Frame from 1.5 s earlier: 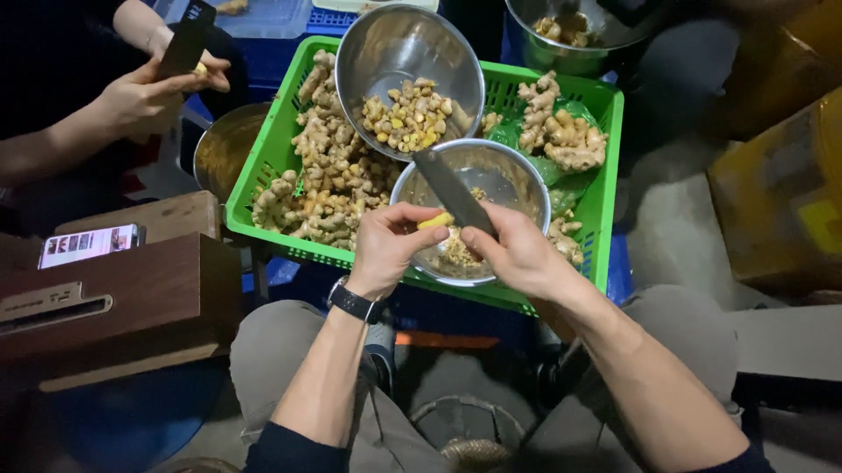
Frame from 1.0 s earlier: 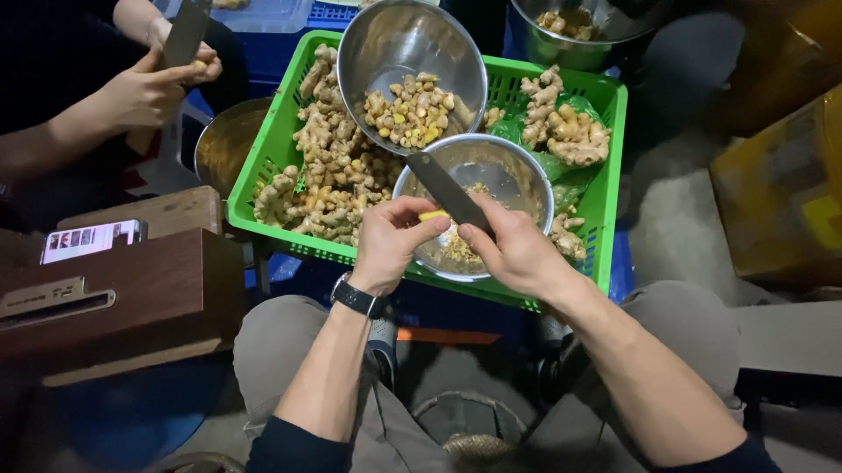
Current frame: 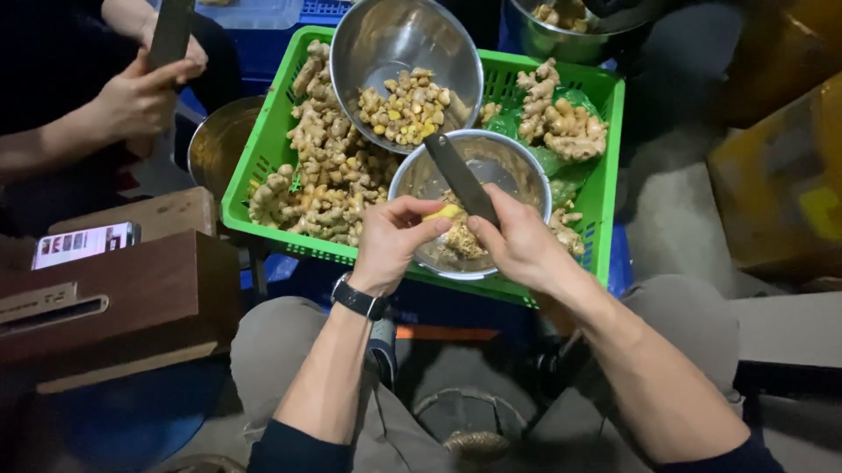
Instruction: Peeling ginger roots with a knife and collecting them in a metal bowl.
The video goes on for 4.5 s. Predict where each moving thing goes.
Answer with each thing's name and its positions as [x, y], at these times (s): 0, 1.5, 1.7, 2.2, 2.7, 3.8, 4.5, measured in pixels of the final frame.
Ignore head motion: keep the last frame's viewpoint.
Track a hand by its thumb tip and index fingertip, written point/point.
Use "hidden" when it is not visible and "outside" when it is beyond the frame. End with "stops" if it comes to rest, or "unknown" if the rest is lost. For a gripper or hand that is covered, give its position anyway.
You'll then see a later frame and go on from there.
knife with wooden handle: [479, 206] [474, 204] [481, 195] [503, 191] [491, 215] [480, 240] [489, 237]
small peeled yellow ginger piece: [443, 213] [443, 200] [444, 198] [433, 191] [431, 199] [416, 190] [402, 193]
left hand: [456, 223]/[442, 200] [447, 207]/[439, 198] [442, 201]/[437, 198] [432, 194]/[425, 194] [430, 198]/[424, 202] [417, 191]/[410, 182] [406, 192]/[401, 184]
right hand: [472, 220]/[471, 214] [464, 213]/[458, 205] [470, 206]/[468, 201] [480, 203]/[500, 193] [477, 228]/[476, 213] [478, 237]/[477, 190] [491, 261]/[483, 210]

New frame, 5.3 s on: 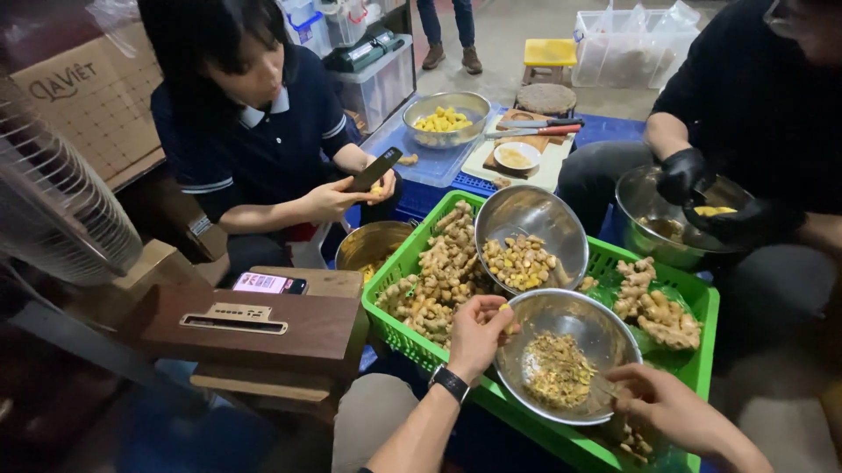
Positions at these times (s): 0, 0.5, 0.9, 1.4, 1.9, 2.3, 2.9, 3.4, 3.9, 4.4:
knife with wooden handle: [618, 394] [603, 353] [585, 348] [566, 336] [563, 338] [559, 342] [581, 330] [560, 336] [569, 330] [556, 338]
small peeled yellow ginger piece: [505, 309] [523, 320] [525, 320] [536, 329] [541, 337] [537, 340] [539, 330] [538, 336] [537, 329] [534, 337]
left hand: [509, 308]/[506, 303] [530, 322]/[526, 317] [532, 328]/[529, 311] [542, 340]/[533, 318] [545, 348]/[537, 329] [545, 349]/[537, 328] [539, 338]/[538, 319] [543, 343]/[535, 328] [538, 334]/[536, 322] [534, 337]/[530, 327]
right hand: [615, 397]/[602, 382] [595, 366]/[592, 355] [574, 351]/[577, 343] [558, 346]/[557, 325] [556, 350]/[554, 338] [550, 351]/[551, 337] [569, 344]/[575, 351] [549, 348]/[548, 337] [559, 342]/[556, 331] [549, 347]/[545, 335]

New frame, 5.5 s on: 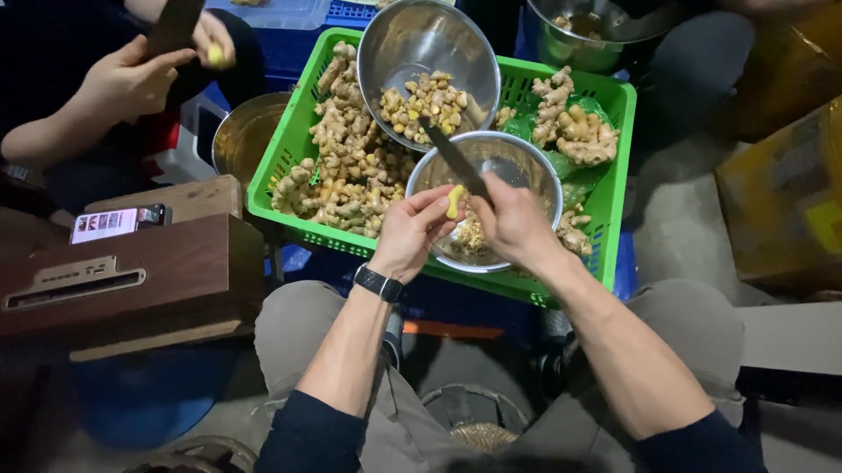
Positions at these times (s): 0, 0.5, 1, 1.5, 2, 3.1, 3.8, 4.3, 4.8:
knife with wooden handle: [478, 188] [475, 188] [488, 186] [477, 183] [468, 195] [482, 196] [502, 182] [510, 181] [508, 203]
small peeled yellow ginger piece: [455, 201] [458, 202] [454, 199] [453, 195] [451, 205] [452, 194] [437, 183] [427, 186] [421, 177]
left hand: [449, 198]/[450, 187] [453, 200]/[453, 189] [449, 199]/[451, 183] [458, 201]/[448, 182] [448, 198]/[448, 188] [456, 200]/[448, 177] [426, 182]/[438, 177] [418, 179]/[424, 183] [411, 173]/[418, 171]
right hand: [470, 209]/[471, 201] [472, 205]/[470, 192] [483, 203]/[477, 180] [474, 204]/[471, 194] [465, 208]/[459, 185] [476, 207]/[474, 207] [492, 193]/[496, 201] [494, 187]/[522, 222] [486, 214]/[492, 181]

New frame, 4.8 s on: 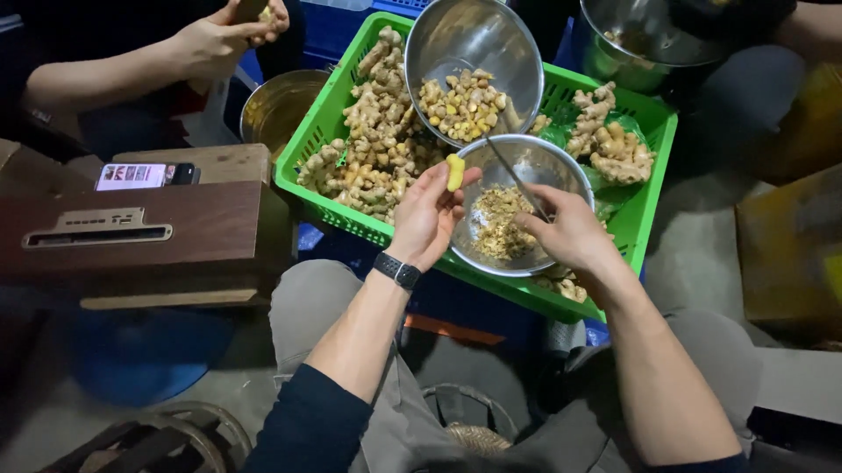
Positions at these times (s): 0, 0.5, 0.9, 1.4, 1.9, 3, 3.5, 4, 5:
knife with wooden handle: [539, 210] [546, 218] [531, 226] [542, 231] [542, 231] [542, 231] [542, 231] [542, 231] [582, 212]
small peeled yellow ginger piece: [455, 172] [455, 175] [460, 184] [471, 190] [478, 197] [500, 198] [502, 200] [491, 190] [466, 173]
left hand: [445, 166]/[452, 166] [450, 170]/[453, 169] [457, 178]/[463, 181] [470, 190]/[473, 187] [487, 212]/[478, 192] [512, 216]/[507, 219] [499, 217]/[494, 209] [495, 206]/[481, 186] [460, 167]/[459, 154]
right hand: [515, 218]/[525, 186] [524, 231]/[532, 184] [516, 241]/[527, 192] [499, 224]/[520, 227] [516, 209]/[517, 200] [553, 225]/[547, 219] [527, 214]/[526, 181] [537, 208]/[538, 184] [584, 216]/[581, 196]

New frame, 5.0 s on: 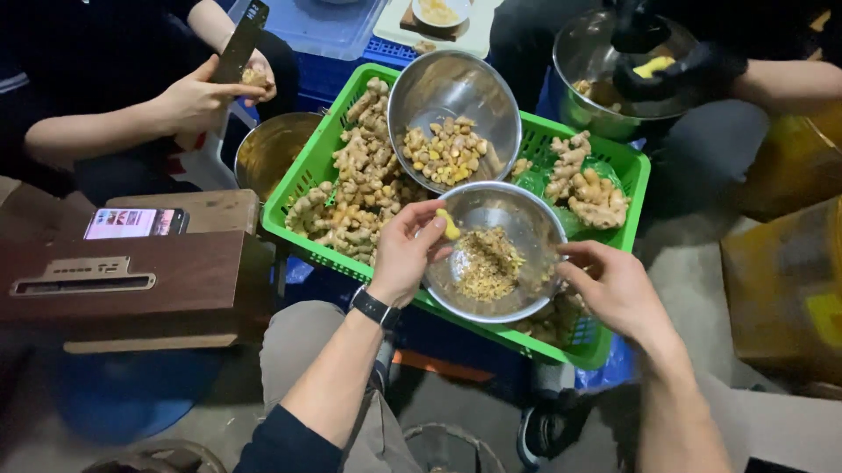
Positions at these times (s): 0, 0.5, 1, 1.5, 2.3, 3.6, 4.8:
knife with wooden handle: [558, 263] [551, 244] [553, 263] [558, 260] [545, 251] [525, 267] [539, 275]
small peeled yellow ginger piece: [447, 223] [450, 201] [385, 91] hidden hidden hidden hidden
knobby unpeeled ginger root: hidden hidden hidden hidden [384, 211] [420, 204] [516, 251]
left hand: [441, 218]/[441, 204] [444, 195]/[452, 177] [378, 76]/[376, 79] outside [372, 198]/[377, 194] [411, 189]/[409, 201] [502, 224]/[498, 234]
right hand: [559, 268]/[557, 246] [557, 254]/[557, 234] [550, 263]/[549, 246] [563, 271]/[565, 260] [548, 279]/[552, 247] [532, 295]/[533, 249] [523, 222]/[527, 249]

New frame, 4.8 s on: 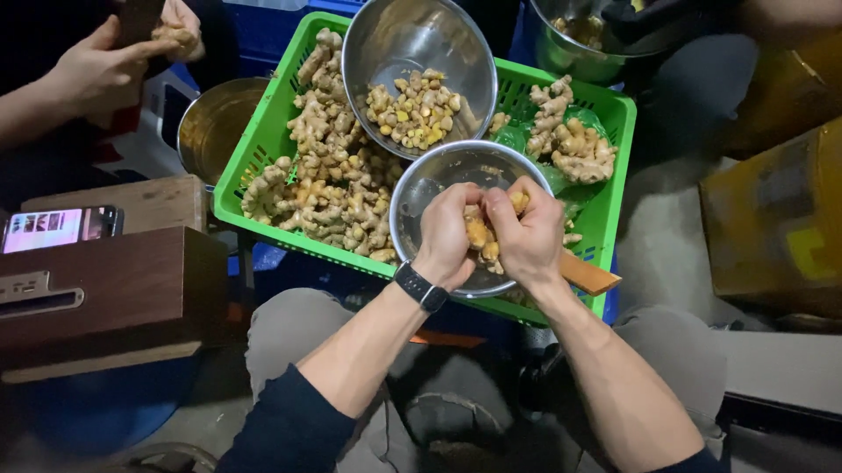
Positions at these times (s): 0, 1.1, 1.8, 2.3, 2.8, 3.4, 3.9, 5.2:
knife with wooden handle: [542, 256] [542, 256] [542, 256] [542, 256] [542, 256] [542, 256] [519, 246] [473, 231]
knobby unpeeled ginger root: [492, 221] [489, 206] [478, 196] [465, 203] [463, 206] [451, 188] [450, 173] [451, 188]
left hand: [475, 191]/[471, 203] [417, 190]/[415, 185] [406, 183]/[396, 179] [471, 216]/[462, 201] [466, 197]/[468, 186] [445, 180]/[446, 164] [438, 174]/[430, 168] [448, 189]/[445, 174]
right hand: [497, 187]/[504, 218] [512, 178]/[512, 190] [490, 195]/[490, 196] [475, 216]/[481, 182] [491, 216]/[498, 226] [478, 185]/[489, 144] [525, 267]/[522, 217] [468, 244]/[472, 190]

